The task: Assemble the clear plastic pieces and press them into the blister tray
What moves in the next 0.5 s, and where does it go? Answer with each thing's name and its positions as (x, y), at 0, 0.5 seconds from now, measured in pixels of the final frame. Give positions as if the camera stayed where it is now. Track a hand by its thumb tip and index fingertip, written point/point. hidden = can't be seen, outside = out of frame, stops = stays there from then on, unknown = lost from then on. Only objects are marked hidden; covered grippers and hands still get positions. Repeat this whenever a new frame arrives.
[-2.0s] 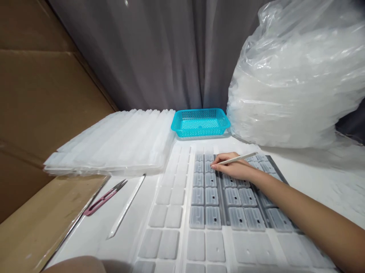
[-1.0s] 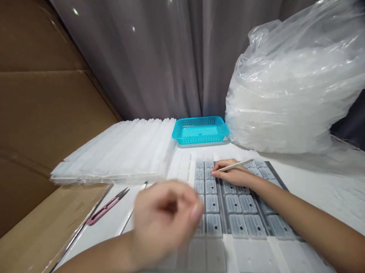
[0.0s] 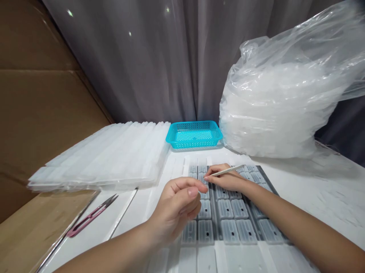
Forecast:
left hand: (201, 191)/(204, 196) (201, 200)/(205, 209)

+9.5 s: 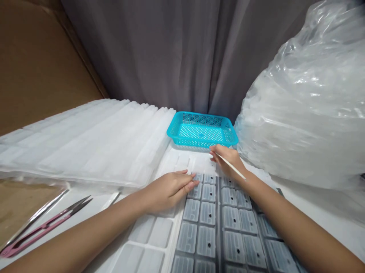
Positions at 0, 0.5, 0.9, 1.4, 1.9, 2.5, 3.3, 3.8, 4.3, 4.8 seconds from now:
thin white craft knife: (230, 165) (233, 160) (236, 166) (233, 179) (232, 190) (235, 177) (233, 188) (235, 175) (234, 178) (235, 188)
left hand: (195, 185)/(200, 186) (189, 172)/(194, 176) (198, 160)/(201, 155) (198, 149)/(198, 151) stops
right hand: (212, 153)/(210, 156) (209, 159)/(208, 160) (209, 164)/(208, 165) (207, 172)/(209, 172) (209, 170)/(207, 176) (210, 168)/(214, 170) (207, 172)/(208, 175) (209, 170)/(210, 170) (208, 173)/(210, 174) (210, 174)/(208, 177)

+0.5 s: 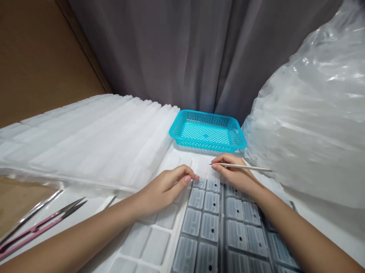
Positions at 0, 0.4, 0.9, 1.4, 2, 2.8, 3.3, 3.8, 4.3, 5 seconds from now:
thin white craft knife: (241, 167) (244, 175) (241, 190) (238, 202) (244, 188) (240, 200) (244, 185) (242, 188) (243, 200) (235, 205)
left hand: (191, 180)/(196, 183) (201, 164)/(205, 159) (202, 153)/(202, 155) (201, 153)/(201, 154) (202, 155)/(203, 156) stops
right hand: (214, 164)/(212, 165) (214, 170)/(213, 171) (211, 179)/(214, 180) (213, 177)/(211, 183) (214, 176)/(219, 177) (211, 179)/(212, 182) (214, 177)/(215, 177) (213, 181)/(215, 181) (214, 182)/(212, 185) (211, 178)/(212, 186)

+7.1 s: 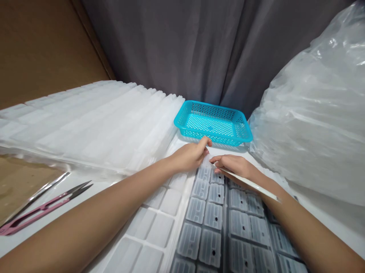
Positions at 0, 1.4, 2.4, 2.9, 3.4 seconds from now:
thin white craft knife: (247, 182) (251, 176) (251, 171) (251, 172) (249, 194)
left hand: (207, 152)/(210, 147) (211, 156)/(213, 155) stops
right hand: (216, 170)/(215, 173) (220, 173)/(223, 173) (220, 170)/(223, 172) (220, 171)/(222, 171) (215, 170)/(211, 172)

